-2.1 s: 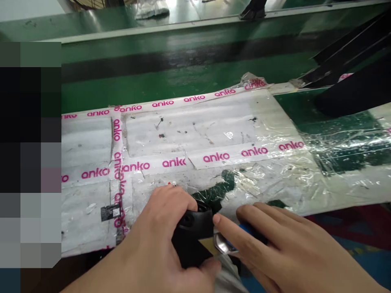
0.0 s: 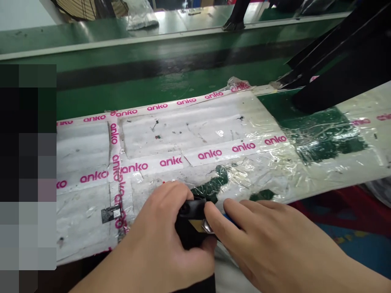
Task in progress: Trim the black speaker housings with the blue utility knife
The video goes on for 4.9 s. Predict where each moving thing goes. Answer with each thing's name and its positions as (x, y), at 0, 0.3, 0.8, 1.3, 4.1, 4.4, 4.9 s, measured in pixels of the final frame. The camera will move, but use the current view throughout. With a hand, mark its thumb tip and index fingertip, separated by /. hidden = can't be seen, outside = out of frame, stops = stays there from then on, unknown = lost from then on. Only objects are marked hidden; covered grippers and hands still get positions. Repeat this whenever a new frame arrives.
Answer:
blue utility knife: (220, 223) (221, 224) (231, 216) hidden hidden (221, 221) (226, 223)
black speaker housing: (192, 238) (195, 236) (206, 237) (196, 251) (190, 236) (191, 240) (186, 243)
left hand: (194, 232)/(186, 222) (195, 234)/(190, 223) (206, 226)/(204, 220) (201, 224)/(191, 216) (202, 253)/(185, 222) (198, 244)/(184, 221) (197, 249)/(179, 220)
right hand: (235, 235)/(204, 209) (242, 238)/(208, 214) (254, 233)/(230, 227) unknown

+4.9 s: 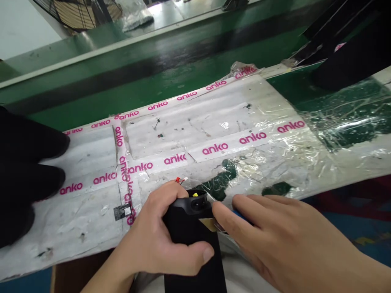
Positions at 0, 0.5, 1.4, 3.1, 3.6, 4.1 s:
blue utility knife: (233, 220) (227, 215) (250, 221) hidden outside outside
black speaker housing: (192, 240) (189, 235) (188, 252) hidden hidden (58, 79)
right hand: (244, 224)/(210, 209) (242, 228)/(210, 207) (252, 218)/(236, 218) unknown

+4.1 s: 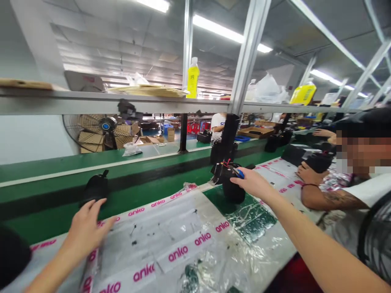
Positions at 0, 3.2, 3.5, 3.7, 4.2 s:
blue utility knife: (237, 173) hidden hidden outside outside
black speaker housing: (232, 183) outside outside outside outside
left hand: (116, 211)/(111, 203) outside outside outside outside
right hand: (227, 175)/(229, 175) outside unknown

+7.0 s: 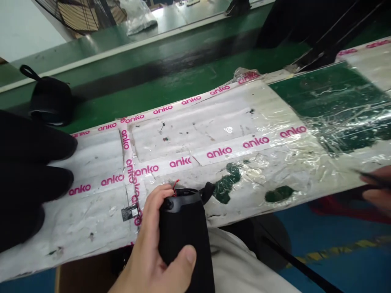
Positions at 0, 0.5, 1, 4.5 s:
black speaker housing: (185, 241) (160, 244) (185, 241) (95, 96)
left hand: (181, 231)/(168, 189) (168, 241)/(147, 190) (183, 244)/(169, 183) (191, 226)/(186, 205)

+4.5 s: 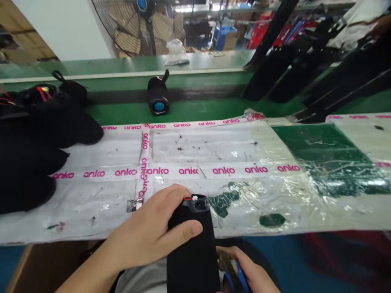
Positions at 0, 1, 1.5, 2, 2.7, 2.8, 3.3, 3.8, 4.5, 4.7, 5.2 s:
blue utility knife: hidden hidden (219, 221) (216, 229) (209, 242) (208, 240) (209, 239) (214, 236) (243, 225) (258, 233) (227, 248)
black speaker housing: (191, 246) (199, 231) (200, 236) (178, 238) (180, 243) (183, 238) (185, 233) (190, 234) (188, 247) (186, 246) (159, 242)
left hand: (195, 221)/(192, 204) (223, 268)/(199, 216) (216, 258)/(201, 214) (165, 235)/(177, 183) (194, 254)/(184, 211) (197, 254)/(186, 211) (199, 249)/(192, 209) (195, 240)/(197, 218) (202, 230)/(196, 212) (198, 233)/(192, 204) (166, 238)/(171, 189)

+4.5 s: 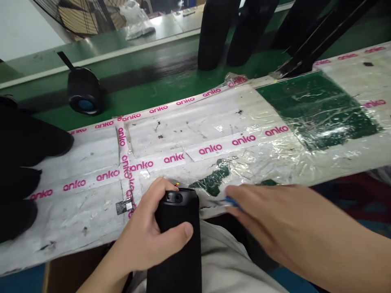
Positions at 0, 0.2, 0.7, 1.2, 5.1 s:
blue utility knife: (231, 203) (245, 210) (218, 230) (214, 239) hidden
black speaker housing: (176, 241) (174, 240) (148, 242) (157, 244) (69, 86)
black speaker housing: (215, 34) (215, 34) (215, 34) (215, 34) (195, 210)
left hand: (189, 219)/(181, 202) (186, 223)/(176, 195) (157, 234)/(150, 186) (149, 265)/(148, 201) (184, 205)/(175, 162)
right hand: (230, 205)/(227, 205) (241, 208)/(229, 202) (213, 229)/(203, 221) (209, 237)/(199, 226) unknown

